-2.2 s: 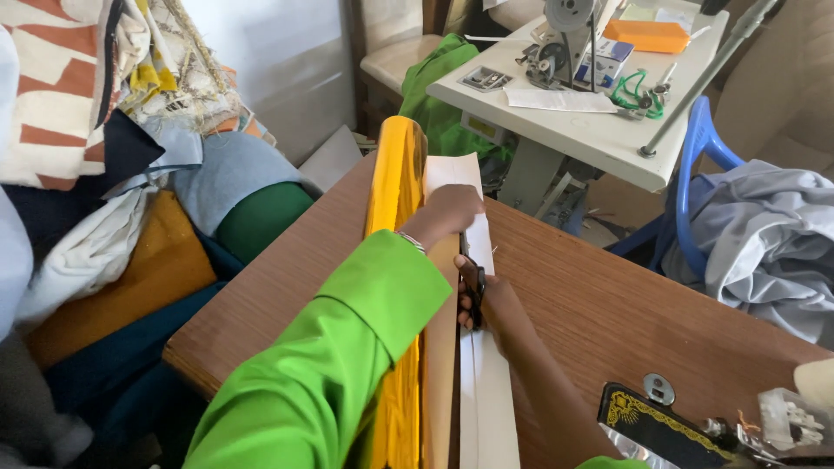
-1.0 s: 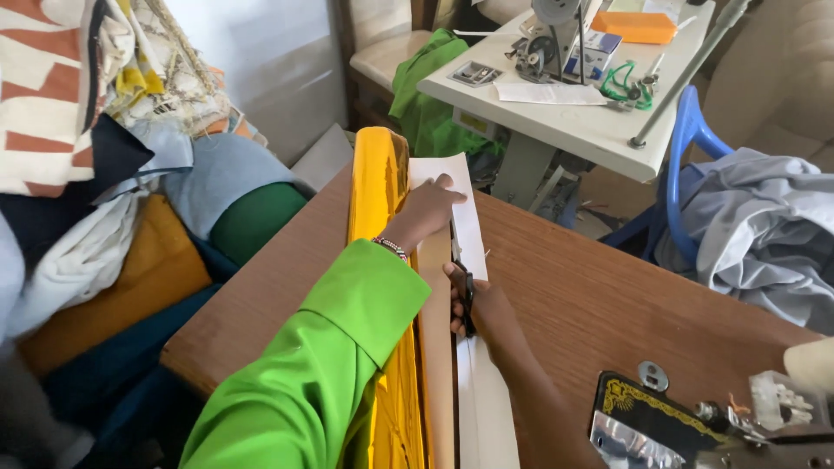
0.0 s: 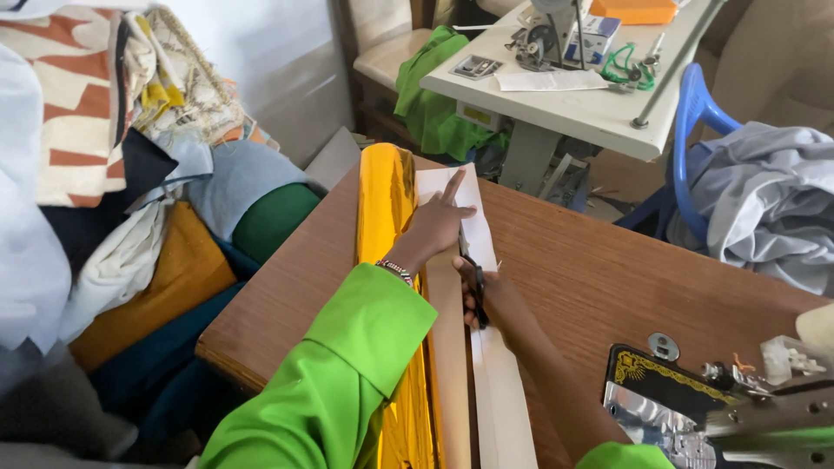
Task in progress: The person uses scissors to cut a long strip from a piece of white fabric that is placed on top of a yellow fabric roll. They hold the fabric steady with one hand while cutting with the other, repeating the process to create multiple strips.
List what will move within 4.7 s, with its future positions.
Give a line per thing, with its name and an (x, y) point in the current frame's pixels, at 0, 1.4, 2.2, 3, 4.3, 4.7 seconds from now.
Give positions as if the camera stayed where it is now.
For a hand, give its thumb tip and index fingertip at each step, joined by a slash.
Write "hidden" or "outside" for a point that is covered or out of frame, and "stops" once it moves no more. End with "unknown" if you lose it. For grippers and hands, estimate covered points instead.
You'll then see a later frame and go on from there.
black-handled scissors: (470, 270) (463, 240) (460, 216) (639, 435) (667, 458) (667, 458)
long white strip: (495, 345) (495, 345) (495, 345) (495, 345) (592, 433) (507, 421)
long white strip: hidden hidden hidden hidden (578, 439) (492, 425)
left hand: (445, 225)/(476, 213) (444, 215)/(470, 209) (444, 215)/(470, 206) (464, 216)/(473, 202) (437, 318)/(448, 260) (451, 305)/(452, 263)
right hand: (454, 261)/(460, 290) (449, 239)/(453, 259) (452, 220)/(455, 232) outside (585, 464)/(547, 466) (493, 461)/outside

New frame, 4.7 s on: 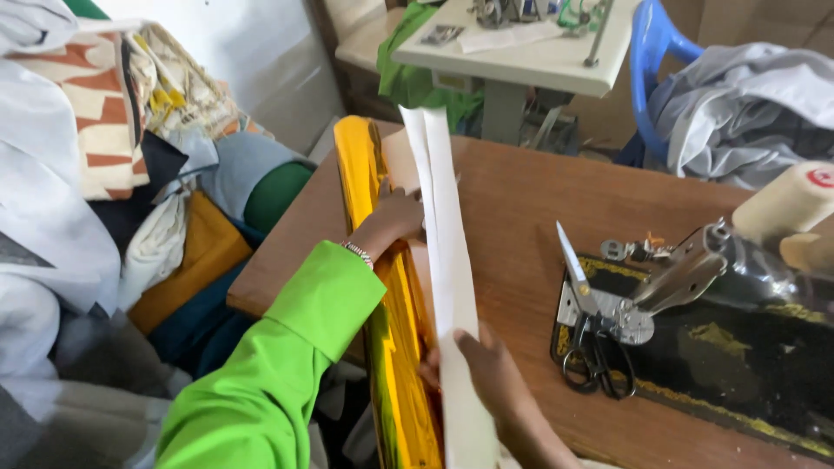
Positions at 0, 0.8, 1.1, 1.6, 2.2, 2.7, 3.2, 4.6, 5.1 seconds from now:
shiny gold roll with white backing: (395, 313) (395, 313) (395, 313) (395, 313) (395, 313) (378, 300) (361, 307) (379, 274) (379, 274)
long white strip: (439, 287) (489, 263) (507, 254) (549, 278) stops
left hand: (433, 242)/(432, 208) (432, 186)/(416, 160) (429, 187)/(424, 167) (441, 208)/(431, 166) (436, 210)/(428, 169) (401, 206)/(401, 174) (418, 230)/(405, 187) (425, 212)/(411, 185) (436, 230)/(414, 182)
right hand: (458, 332)/(442, 351) (481, 350)/(473, 355) (531, 342)/(519, 366) (521, 346)/(533, 333) (483, 389)/(513, 416) (493, 374)/(491, 395) (495, 374)/(491, 398) (496, 372)/(490, 383) (500, 368)/(495, 374)

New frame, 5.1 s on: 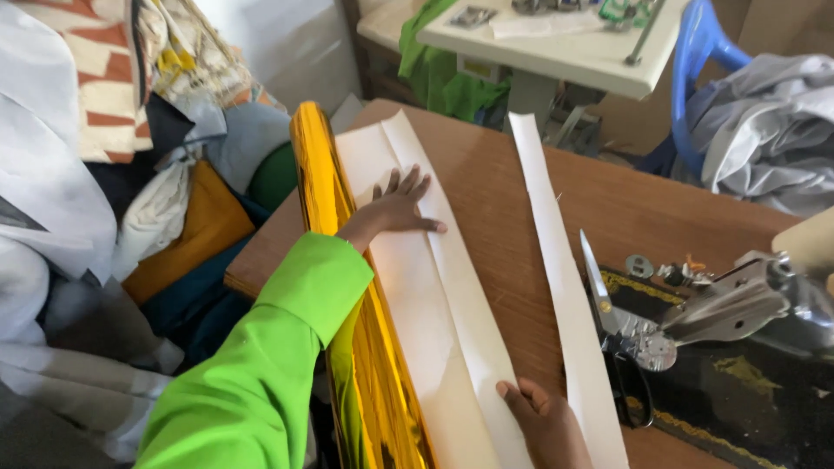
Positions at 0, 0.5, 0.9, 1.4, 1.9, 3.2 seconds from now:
long white strip: (461, 287) (476, 268) (478, 268) (481, 275) (480, 271) (484, 285)
left hand: (446, 229)/(427, 175) (464, 220)/(448, 155) (466, 221)/(448, 155) (486, 274)/(490, 217) (488, 268)/(485, 231) (498, 339)/(480, 236)
right hand: (501, 384)/(494, 389) (512, 356)/(517, 369) (524, 410)/(503, 367) (492, 421)/(503, 374) (496, 422)/(506, 374) (569, 447)/(566, 409)

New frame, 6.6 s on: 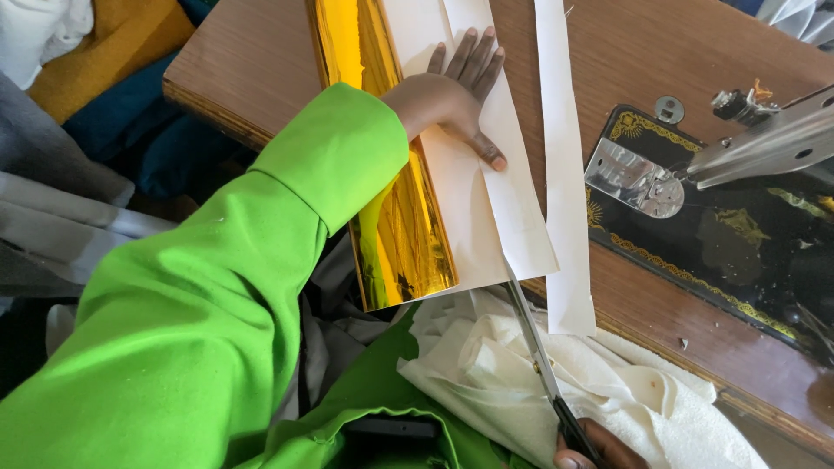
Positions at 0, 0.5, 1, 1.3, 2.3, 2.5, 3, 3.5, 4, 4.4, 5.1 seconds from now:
black-handled scissors: hidden (543, 374) (541, 375) (538, 373) (531, 345) (530, 340) (521, 324) (513, 296) (507, 273) (508, 268) (506, 255)
left hand: (502, 174)/(501, 50) (503, 175)/(502, 50) (503, 175)/(502, 49) (503, 174)/(502, 50) (504, 174)/(502, 49) (504, 176)/(502, 49) (504, 176)/(503, 50) (501, 176)/(503, 50) (502, 175)/(502, 50) (497, 115)/(499, 53) (482, 114)/(506, 51)

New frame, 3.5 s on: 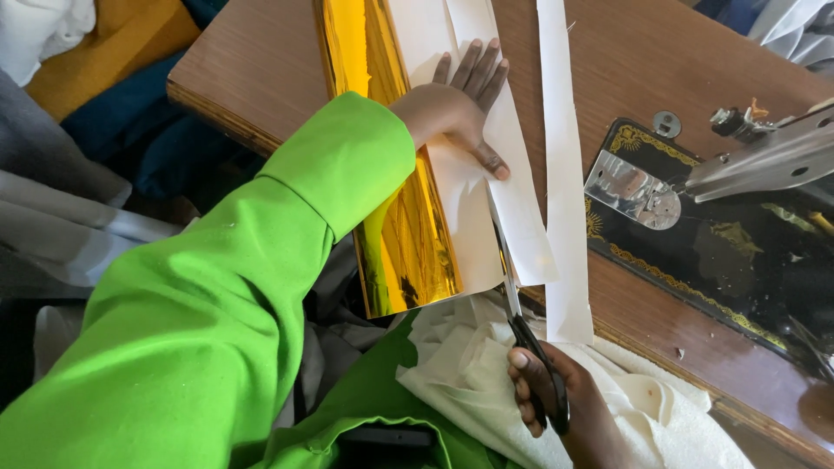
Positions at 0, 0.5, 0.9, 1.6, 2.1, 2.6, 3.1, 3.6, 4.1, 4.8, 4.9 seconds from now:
black-handled scissors: (513, 302) (509, 280) (510, 275) (508, 262) (504, 242) (513, 236) (513, 240) (511, 246) stops
left hand: (504, 184)/(507, 60) (505, 182)/(507, 61) (500, 124)/(503, 64) (485, 123)/(510, 62) stops
right hand: (513, 352)/(510, 369) (502, 319)/(503, 345) (502, 317)/(502, 344) (507, 296)/(502, 329) (505, 271)/(491, 307) (515, 263)/(503, 310) (499, 261)/(509, 305) (493, 284)/(535, 277) (492, 284)/(509, 268) (504, 273)/(518, 293) (501, 272)/(513, 314)

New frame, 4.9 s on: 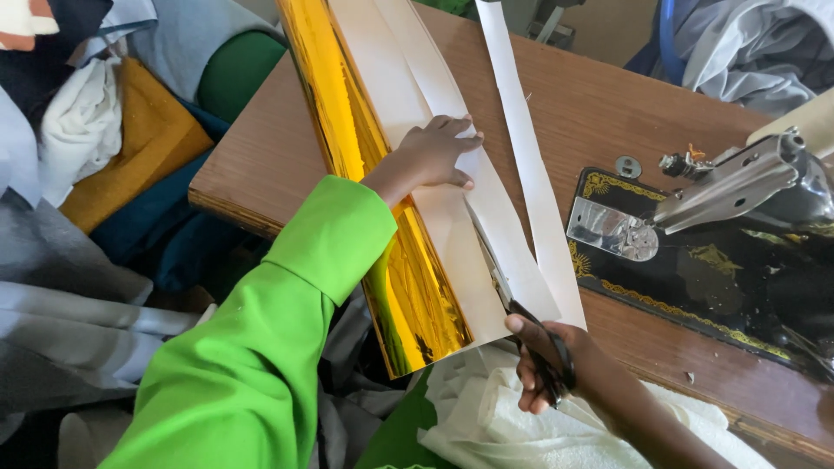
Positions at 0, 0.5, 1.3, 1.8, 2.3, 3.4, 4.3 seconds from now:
black-handled scissors: (504, 294) (503, 289) (494, 278) (493, 274) (486, 269) (474, 250) (472, 231)
left hand: (470, 187)/(481, 137) (468, 187)/(481, 136) (464, 186)/(479, 138) (459, 173)/(481, 139) (459, 171)/(481, 139) (431, 153)/(473, 145) (433, 130)/(472, 144)
right hand: (505, 320)/(523, 358) (499, 310)/(511, 358) (497, 292)/(501, 350) (505, 268)/(499, 340) (495, 276)/(489, 338) (469, 255)/(468, 306) (459, 247)/(470, 290)

